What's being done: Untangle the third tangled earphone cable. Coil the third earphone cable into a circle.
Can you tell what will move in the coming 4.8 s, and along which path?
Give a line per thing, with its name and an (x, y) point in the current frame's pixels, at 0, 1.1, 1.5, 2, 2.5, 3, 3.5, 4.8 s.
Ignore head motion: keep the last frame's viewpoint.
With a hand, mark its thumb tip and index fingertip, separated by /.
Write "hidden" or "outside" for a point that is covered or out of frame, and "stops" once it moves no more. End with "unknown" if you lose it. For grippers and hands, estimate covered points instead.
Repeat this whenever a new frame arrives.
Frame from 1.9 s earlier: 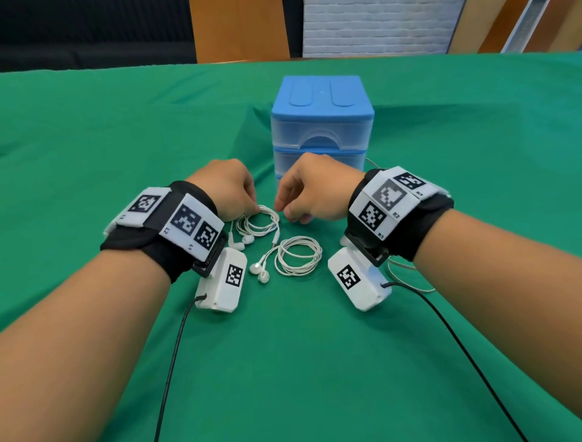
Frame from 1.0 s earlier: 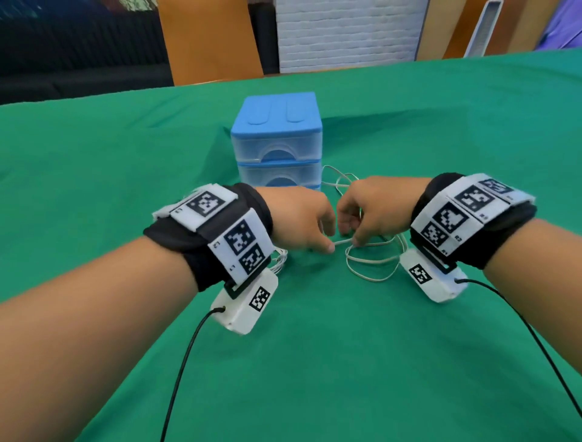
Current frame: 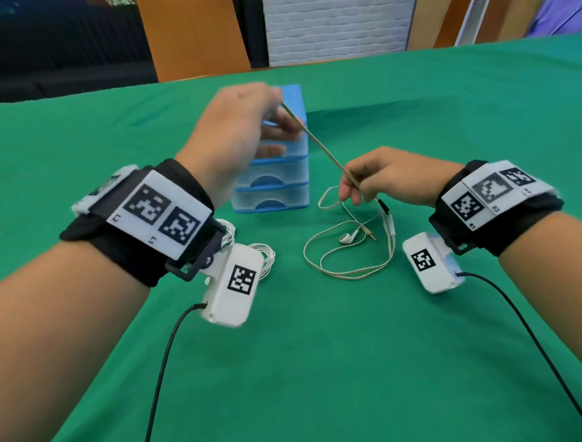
beige earphone cable: (355, 223) (332, 209) (296, 179) (254, 139) (273, 118) (259, 150) (281, 98) (265, 112)
left hand: (278, 94)/(282, 112) (343, 161)/(321, 126) (300, 125)/(295, 119) (275, 109)/(267, 105) (263, 165)/(263, 148) (280, 132)/(290, 150) (261, 114)/(269, 136) (263, 118)/(251, 148)
right hand: (358, 194)/(343, 201) (330, 142)/(334, 146) (314, 114)/(330, 73) (282, 144)/(286, 117) (332, 81)/(326, 101) (286, 113)/(296, 127) (365, 74)/(368, 89) (318, 104)/(328, 112)

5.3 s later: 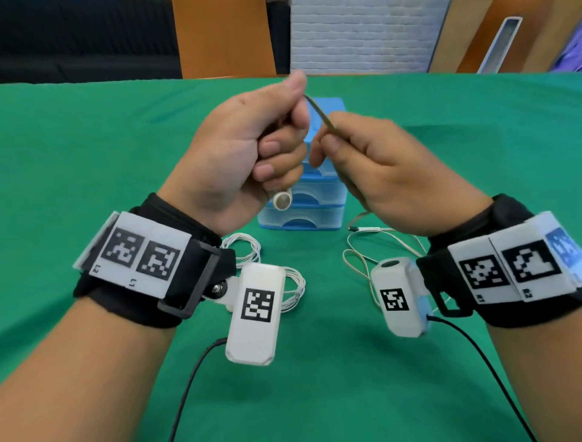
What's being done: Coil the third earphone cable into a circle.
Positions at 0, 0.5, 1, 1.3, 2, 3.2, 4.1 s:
beige earphone cable: (323, 118) (294, 157) (320, 143) (341, 155) (302, 148) (318, 129) (349, 131)
left hand: (297, 82)/(307, 121) (292, 110)/(299, 77) (314, 150)/(339, 104) (311, 176)/(359, 167) (311, 105)/(339, 107) (329, 117)/(342, 91) (330, 153)/(362, 153)
right hand: (324, 138)/(319, 164) (293, 187)/(310, 226) (337, 167)/(361, 201) (367, 113)/(390, 139) (333, 148)/(343, 182) (342, 152)/(341, 181) (378, 117)/(399, 151)

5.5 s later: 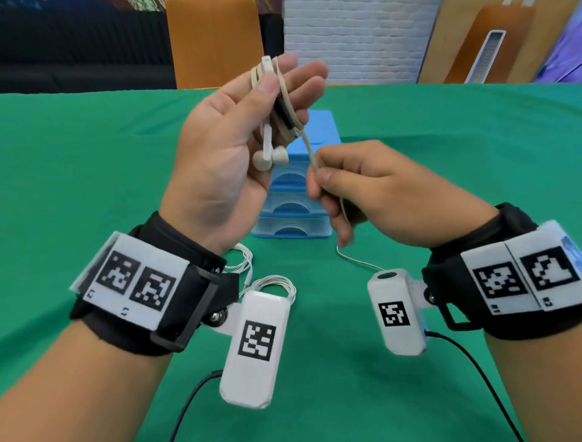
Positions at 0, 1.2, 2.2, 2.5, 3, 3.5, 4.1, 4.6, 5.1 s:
beige earphone cable: (276, 109) (298, 137) (291, 135) (290, 138) (318, 169) (321, 172) (321, 171) (322, 178) (324, 171)
left hand: (268, 82)/(293, 69) (300, 120)/(319, 110) (294, 108)/(323, 112) (291, 129)/(303, 130) (326, 146)/(334, 170) (320, 140)/(327, 167) (314, 136)/(322, 166) (315, 149)/(310, 147) (313, 136)/(314, 136)
right hand: (320, 175)/(320, 200) (317, 182)/(332, 211) (321, 159)/(328, 190) (305, 196)/(314, 215) (339, 140)/(323, 136) (335, 135)/(330, 142) (327, 139)/(320, 138) (330, 145)/(324, 149) (329, 163)/(332, 172)

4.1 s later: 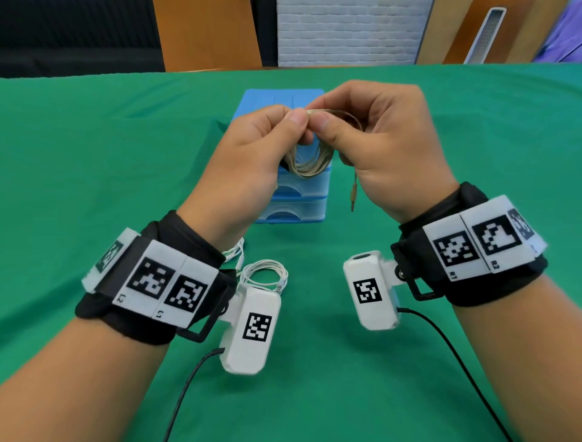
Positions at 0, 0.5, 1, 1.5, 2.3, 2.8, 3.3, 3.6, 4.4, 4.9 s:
beige earphone cable: (310, 150) (311, 158) (314, 150) (311, 142) (311, 153) (312, 142) (300, 142) (302, 148) (293, 149) (299, 147)
left hand: (301, 112)/(310, 144) (303, 126)/(298, 124) (300, 111)/(301, 112) (297, 111)/(298, 111) (306, 147)/(298, 135) (298, 134)/(295, 101) (289, 132)/(302, 111) (294, 134)/(308, 116) (286, 132)/(300, 120) (287, 133)/(299, 110)
right hand: (316, 116)/(309, 115) (319, 123)/(313, 126) (318, 142)/(322, 151) (339, 109)/(310, 134) (314, 138)/(311, 133) (328, 127)/(314, 108) (325, 144)/(327, 124) (334, 139)/(321, 135) (323, 150)/(327, 154) (333, 141)/(333, 136)

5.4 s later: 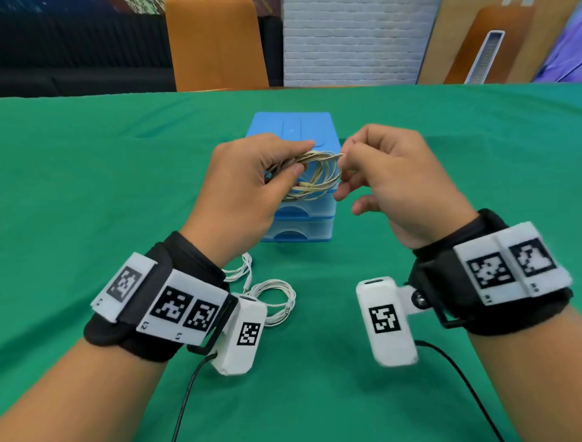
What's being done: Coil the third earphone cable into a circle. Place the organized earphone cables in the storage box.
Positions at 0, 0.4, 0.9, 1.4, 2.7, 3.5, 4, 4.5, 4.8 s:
beige earphone cable: (312, 175) (312, 171) (293, 159) (295, 146) (307, 157) (310, 176) (318, 161) (318, 137) (325, 131)
left hand: (299, 165)/(310, 141) (296, 155)/(307, 131) (283, 142)/(291, 118) (279, 130)/(281, 101) (294, 145)/(294, 122) (302, 157)/(310, 130) (306, 150)/(306, 121) (279, 166)/(285, 172) (264, 160)/(272, 168)
right hand: (344, 160)/(344, 163) (348, 157)/(357, 169) (302, 194)/(302, 201) (337, 152)/(313, 152) (327, 161)/(333, 127) (315, 158)/(311, 160) (330, 135)/(326, 142) (326, 119)/(328, 132) (333, 112)/(331, 124)

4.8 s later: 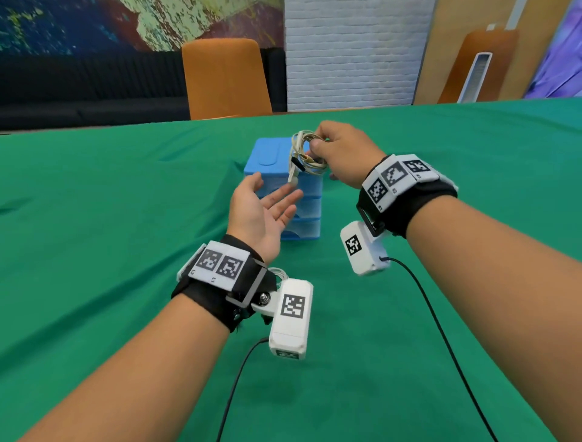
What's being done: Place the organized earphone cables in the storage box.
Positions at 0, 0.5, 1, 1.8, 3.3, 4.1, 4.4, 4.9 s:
beige earphone cable: (307, 153) (307, 151) (306, 148) (306, 148) (276, 206) (272, 214) (271, 187) (271, 187)
translucent plastic drawer: (284, 184) (284, 184) (284, 187) (278, 217) (283, 230) (280, 233) (281, 207) (283, 191)
left hand: (262, 176)/(268, 181) (260, 180)/(259, 184) (270, 176)/(257, 181) (259, 206)/(256, 212) (249, 171)/(267, 165) (266, 198)/(263, 162) (262, 185)/(265, 163) (261, 199)/(265, 162)
right hand: (313, 139)/(312, 148) (312, 140)/(315, 150) (310, 140)/(311, 140) (305, 143)/(309, 138) (283, 189)/(283, 190) (278, 245)/(277, 219) (284, 209)/(281, 196) (292, 199)/(302, 157)

